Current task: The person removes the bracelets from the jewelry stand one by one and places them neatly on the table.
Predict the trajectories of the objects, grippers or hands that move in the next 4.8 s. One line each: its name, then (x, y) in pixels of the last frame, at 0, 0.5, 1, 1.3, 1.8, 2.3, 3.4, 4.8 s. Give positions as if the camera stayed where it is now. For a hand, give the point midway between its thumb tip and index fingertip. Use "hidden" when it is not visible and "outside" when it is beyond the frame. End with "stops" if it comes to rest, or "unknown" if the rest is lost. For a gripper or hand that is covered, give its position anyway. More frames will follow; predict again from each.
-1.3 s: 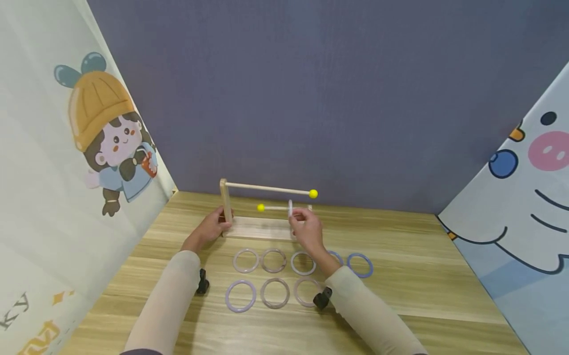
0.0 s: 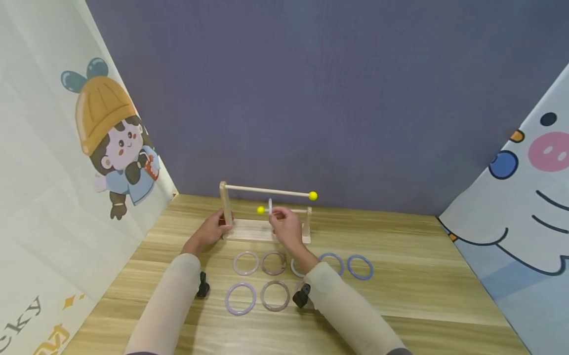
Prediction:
pale white bangle bracelet: (271, 216) (264, 214) (257, 218) (256, 219) (255, 223) (259, 226) (281, 238) (312, 271)
right hand: (271, 215) (262, 214) (257, 218) (256, 219) (255, 222) (259, 228) (281, 242) (318, 279)

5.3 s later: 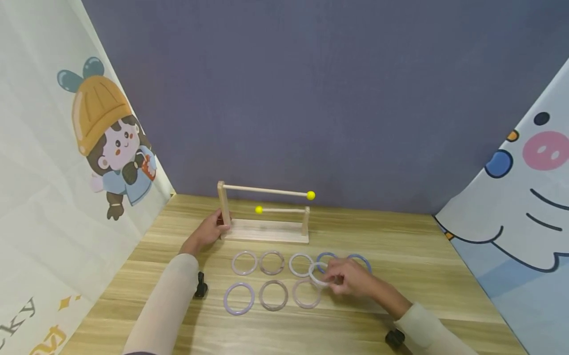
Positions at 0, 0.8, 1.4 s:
pale white bangle bracelet: (322, 274) (335, 291) (335, 292)
right hand: (330, 287) (346, 307) (345, 309)

